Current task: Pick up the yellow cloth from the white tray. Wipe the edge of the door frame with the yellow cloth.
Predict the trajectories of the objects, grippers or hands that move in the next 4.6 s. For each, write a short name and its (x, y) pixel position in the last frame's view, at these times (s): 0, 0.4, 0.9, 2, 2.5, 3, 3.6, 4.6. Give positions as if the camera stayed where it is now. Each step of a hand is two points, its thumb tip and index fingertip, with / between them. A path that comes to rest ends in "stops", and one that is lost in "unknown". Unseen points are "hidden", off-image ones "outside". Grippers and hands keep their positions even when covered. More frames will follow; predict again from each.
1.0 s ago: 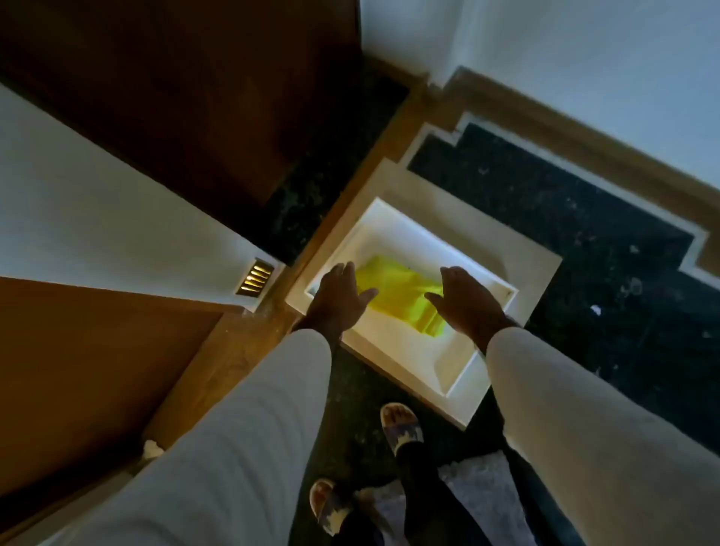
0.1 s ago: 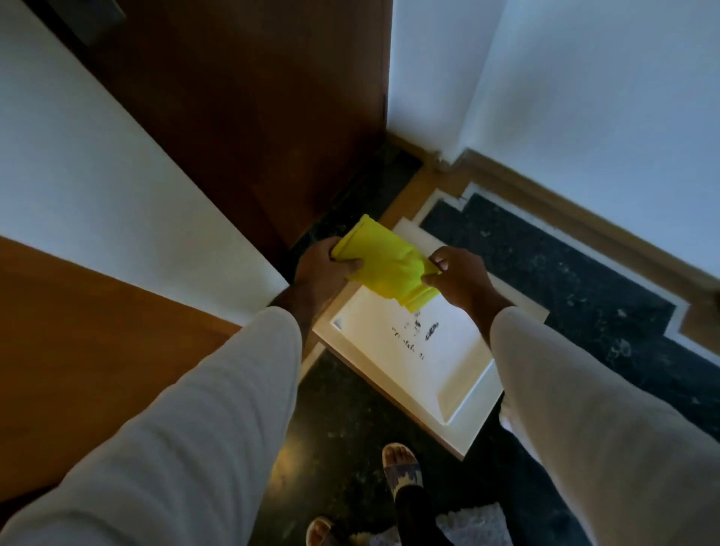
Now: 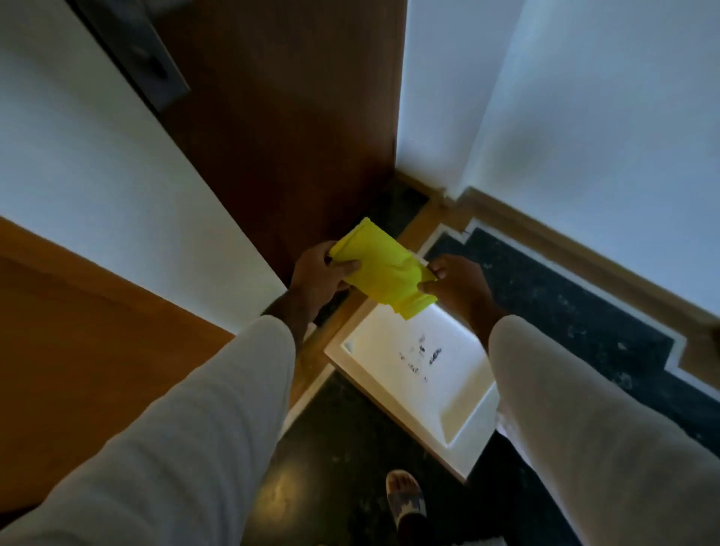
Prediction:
yellow cloth: (385, 268) (200, 19) hidden hidden hidden hidden hidden hidden
left hand: (359, 266)/(343, 248) outside unknown
right hand: (420, 289)/(428, 281) (288, 50)/(335, 76) unknown

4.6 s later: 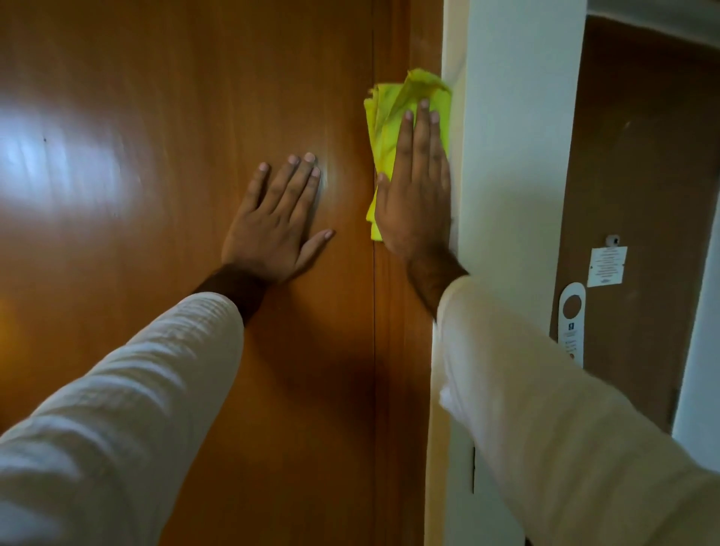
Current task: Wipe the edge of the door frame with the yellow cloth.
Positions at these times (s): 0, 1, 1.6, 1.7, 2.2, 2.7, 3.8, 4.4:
yellow cloth: (407, 153) (405, 239) (404, 271) (403, 321) (404, 245) (404, 236) (402, 263) (442, 271)
left hand: (332, 226)/(313, 163) (332, 227)/(313, 163) (331, 227)/(313, 163) (330, 227)/(312, 163) (331, 227)/(313, 164) (329, 228)/(311, 164) (387, 231)/(387, 225) (404, 229)/(412, 215)
right hand: (383, 170)/(414, 120) (382, 245)/(410, 201) (382, 278)/(408, 235) (384, 330)/(408, 291) (382, 255)/(408, 207) (383, 250)/(410, 200) (369, 278)/(408, 223) (451, 262)/(465, 251)

